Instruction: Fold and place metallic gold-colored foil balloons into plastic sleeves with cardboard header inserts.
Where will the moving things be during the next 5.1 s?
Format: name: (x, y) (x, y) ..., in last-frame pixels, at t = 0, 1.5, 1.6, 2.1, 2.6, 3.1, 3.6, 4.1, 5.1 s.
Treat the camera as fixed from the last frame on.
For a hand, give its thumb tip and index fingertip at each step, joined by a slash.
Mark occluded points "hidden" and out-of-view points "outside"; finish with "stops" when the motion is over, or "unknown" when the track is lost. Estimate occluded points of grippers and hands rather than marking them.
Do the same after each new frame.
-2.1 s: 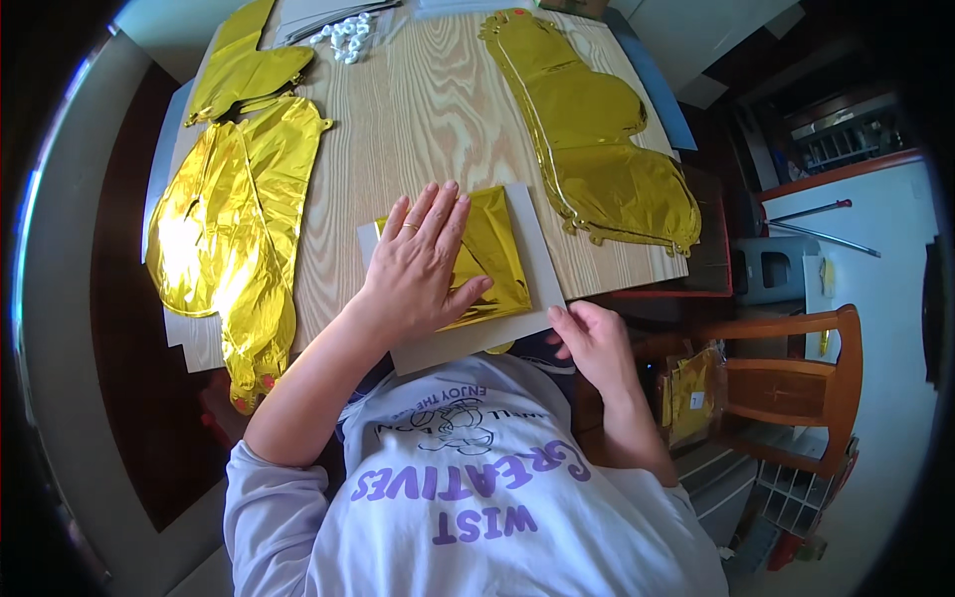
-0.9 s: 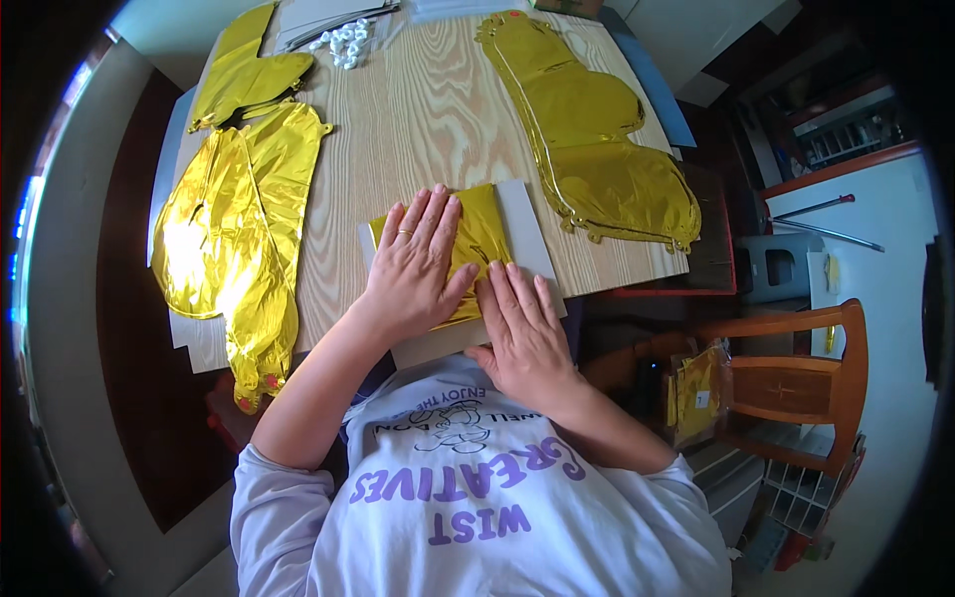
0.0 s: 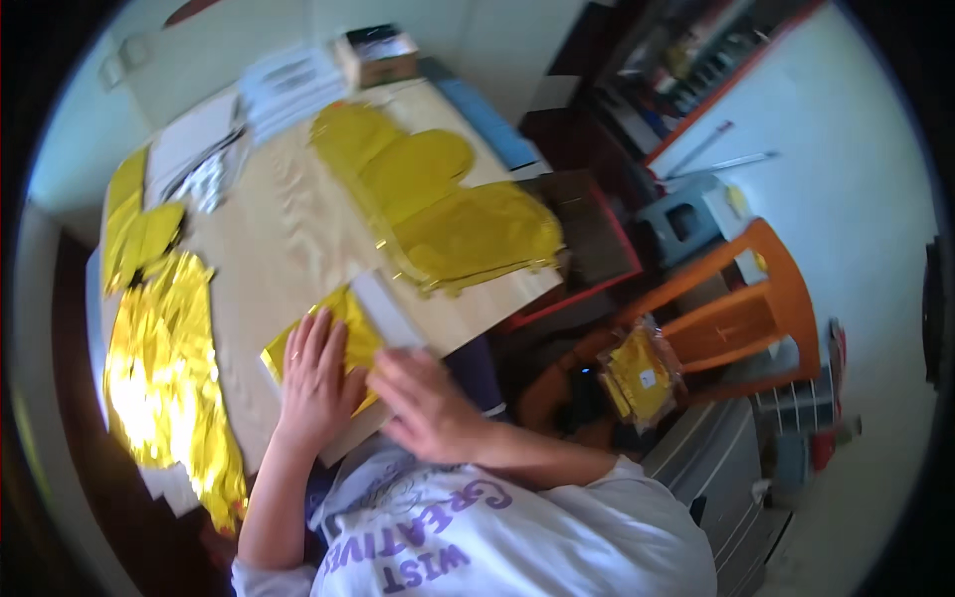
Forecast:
folded gold foil balloon: (336, 340) (337, 368) (338, 370) (322, 391) (330, 380) (332, 377) (329, 370) (332, 368) (313, 372)
grey cardboard insert: (355, 351) (358, 377) (359, 377) (349, 387) (354, 378) (355, 377) (349, 376) (348, 377) (327, 384)
left hand: (356, 373)/(337, 325) (380, 373)/(340, 309) (376, 370)/(335, 307) (332, 318)/(323, 321) (322, 306)/(310, 323) (300, 326)/(283, 340) (357, 370)/(322, 311) (357, 377)/(318, 319) (354, 380)/(313, 320)
right hand: (391, 423)/(380, 378) (414, 372)/(409, 380) (412, 375)/(408, 380) (419, 386)/(411, 387) (424, 377)/(418, 378) (411, 379)/(406, 386) (405, 383)/(403, 381) (409, 378)/(407, 395) (414, 363)/(434, 360)

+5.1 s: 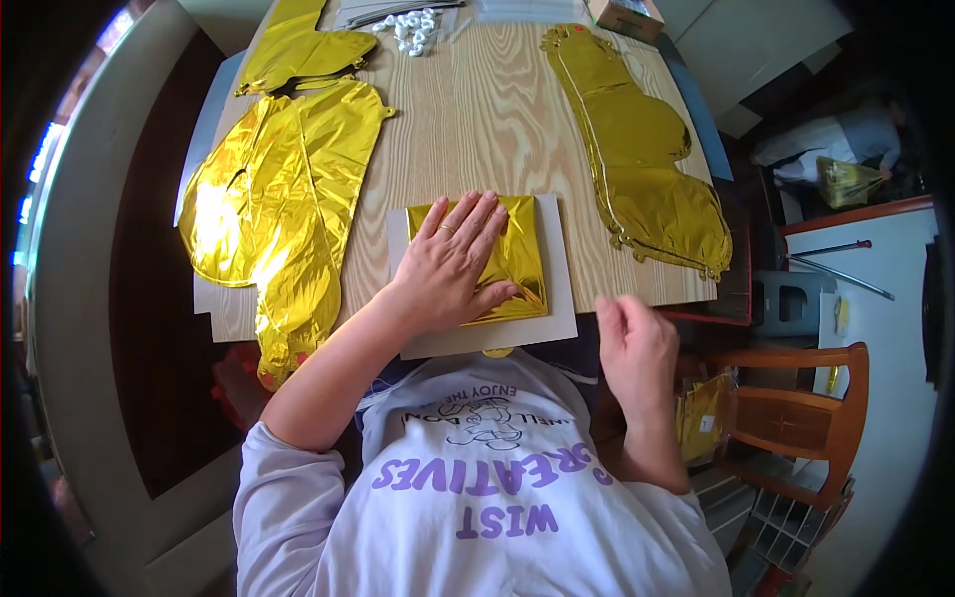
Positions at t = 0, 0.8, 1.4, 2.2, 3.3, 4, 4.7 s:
grey cardboard insert: (485, 278) (485, 278) (485, 278) (485, 278) (484, 179) (476, 255) (476, 255)
left hand: (510, 287)/(497, 209) (473, 286)/(448, 207) (489, 281)/(443, 206) (481, 267)/(436, 200) (488, 261)/(451, 196) (424, 211)/(432, 182) (426, 227)/(438, 190)
right hand: (587, 302)/(602, 309) (470, 277)/(495, 204) (476, 275)/(495, 200) (571, 284)/(584, 281) (563, 211)/(570, 203) (537, 184)/(525, 177) (531, 205)/(523, 206)

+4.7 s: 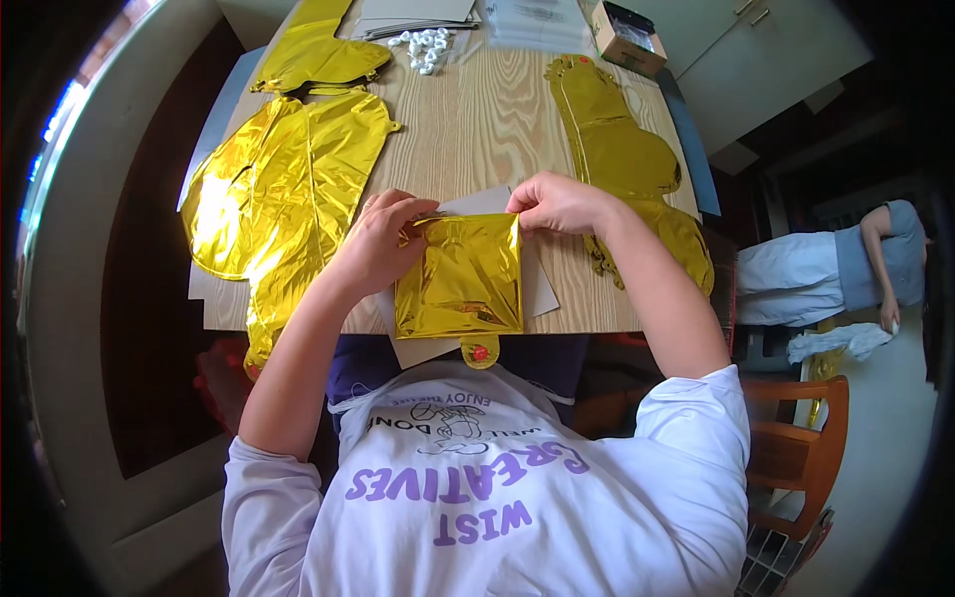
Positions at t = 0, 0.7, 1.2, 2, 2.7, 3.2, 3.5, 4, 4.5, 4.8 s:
folded gold foil balloon: (461, 275) (469, 278) (469, 279) (475, 272) (481, 268) (481, 270) (477, 267) (448, 269) (452, 265) (473, 256)
grey cardboard insert: (460, 275) (460, 275) (460, 275) (460, 275) (460, 275) (460, 275) (462, 269) (434, 275) (434, 272) (478, 254)
left hand: (417, 240)/(433, 206) (426, 240)/(430, 217) (427, 239)/(429, 219) (423, 243)/(427, 222) (480, 272)/(487, 219) (482, 273)/(485, 217) (476, 264)/(479, 211) (445, 251)/(431, 204) (472, 301)/(415, 230) (476, 302)/(434, 220)
right hand: (520, 228)/(512, 228) (512, 215)/(513, 216) (517, 211)/(511, 203) (516, 203)/(508, 196) (516, 210)/(512, 203) (501, 225)/(498, 178) (484, 276)/(485, 200) (469, 273)/(469, 198) (474, 273)/(471, 199) (484, 276)/(497, 203)

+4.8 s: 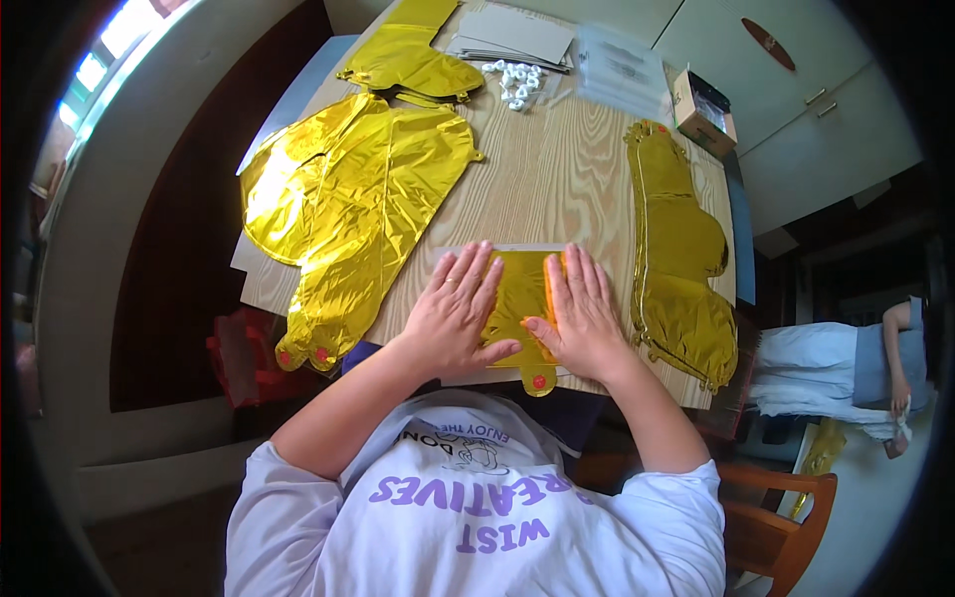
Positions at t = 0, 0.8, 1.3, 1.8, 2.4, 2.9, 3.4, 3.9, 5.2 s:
folded gold foil balloon: (518, 306) (518, 306) (533, 290) (542, 288) (546, 288) (548, 283) (547, 271) (549, 275) (556, 266)
left hand: (519, 344)/(498, 257) (516, 313)/(516, 240) (483, 340)/(505, 320) (487, 317)/(506, 300) (493, 290)/(511, 281) (512, 277)/(513, 261) (512, 265)/(513, 254) (517, 267)/(516, 254) (522, 266)/(519, 254)
right hand: (531, 320)/(559, 254) (547, 307)/(586, 253) (546, 303)/(586, 250) (589, 313)/(614, 268) (548, 386)/(553, 358) (563, 347)/(568, 342) (566, 307)/(577, 304) (589, 338)/(583, 311) (554, 311)/(568, 284)

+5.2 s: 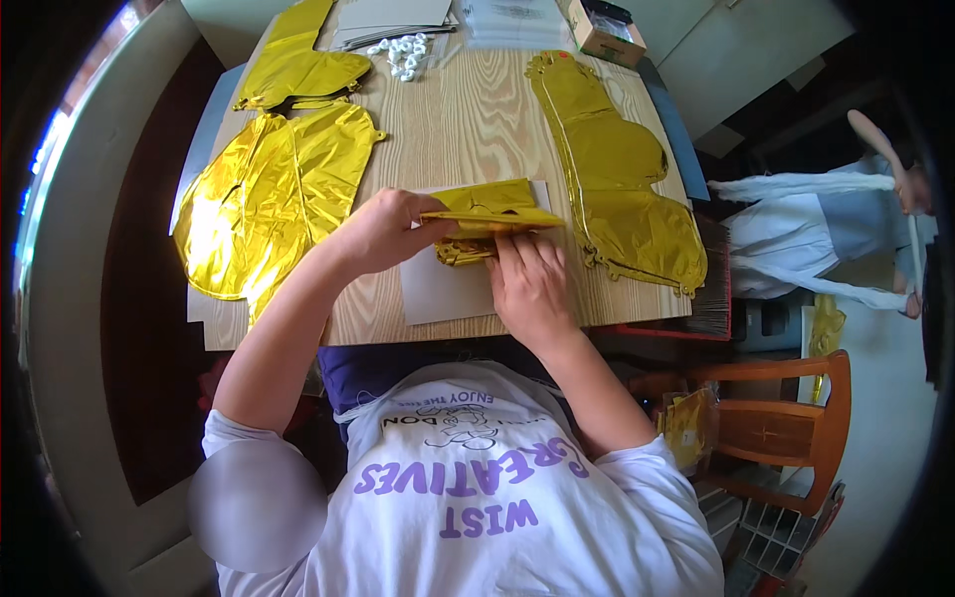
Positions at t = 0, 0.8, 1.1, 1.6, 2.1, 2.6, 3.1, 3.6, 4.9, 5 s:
folded gold foil balloon: (483, 216) (481, 224) (480, 240) (473, 251) (473, 262) (471, 260) (482, 255) stops
grey cardboard insert: (479, 254) (479, 254) (479, 254) (473, 265) (473, 273) (470, 267) (484, 261) stops
left hand: (448, 227)/(444, 217) (436, 266)/(456, 244) (412, 282)/(453, 257) (460, 269)/(438, 197) (467, 322)/(431, 213) (475, 323)/(432, 220) (493, 294)/(460, 215) (491, 293)/(458, 215) (498, 293)/(467, 230) (495, 297)/(465, 233)
right hand: (497, 262)/(502, 231) (537, 248)/(531, 232) (543, 288)/(530, 250) (495, 253)/(524, 204) (492, 265)/(525, 215) (491, 255)/(516, 203) (490, 258)/(515, 200) (492, 259)/(515, 202) (523, 37)/(540, 38) (517, 33)/(543, 29)

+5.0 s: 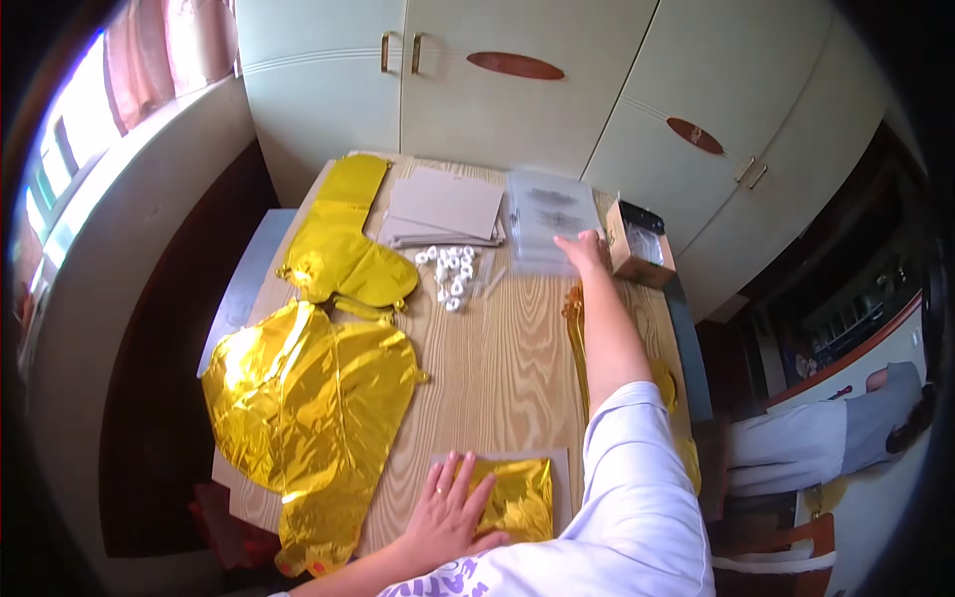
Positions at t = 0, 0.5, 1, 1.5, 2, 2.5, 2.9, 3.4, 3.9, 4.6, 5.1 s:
folded gold foil balloon: (504, 501) (504, 501) (504, 501) (504, 501) (492, 506) (489, 534) (499, 534) (495, 558) (521, 540) (527, 542) (491, 547)
grey cardboard insert: (504, 504) (504, 504) (504, 504) (504, 504) (494, 509) (491, 539) (503, 539) (498, 563) (524, 542) (525, 545) (494, 550)
clear plastic sleeve: (549, 224) (563, 218) (519, 324) (499, 409) (489, 394) (473, 406) (479, 424) (491, 461) (501, 477) (521, 496) (475, 498)
left hand: (508, 534)/(488, 475) (511, 541)/(491, 482) (494, 483)/(483, 430) (453, 393)/(470, 367) (434, 393)/(439, 380) (455, 432)/(457, 424) (460, 452)/(458, 450) (473, 487)/(477, 481) (460, 508)/(478, 496) (468, 542)/(495, 525) (440, 543)/(456, 512)
right hand: (556, 240)/(579, 235) (586, 228)/(591, 232) (524, 338)/(542, 337) (528, 431)/(540, 429) (510, 485)/(532, 450) (574, 569)/(579, 573) (519, 570)/(513, 558) (545, 575)/(536, 556) (544, 569)/(539, 554) (540, 573)/(533, 555) (511, 578)/(510, 557)

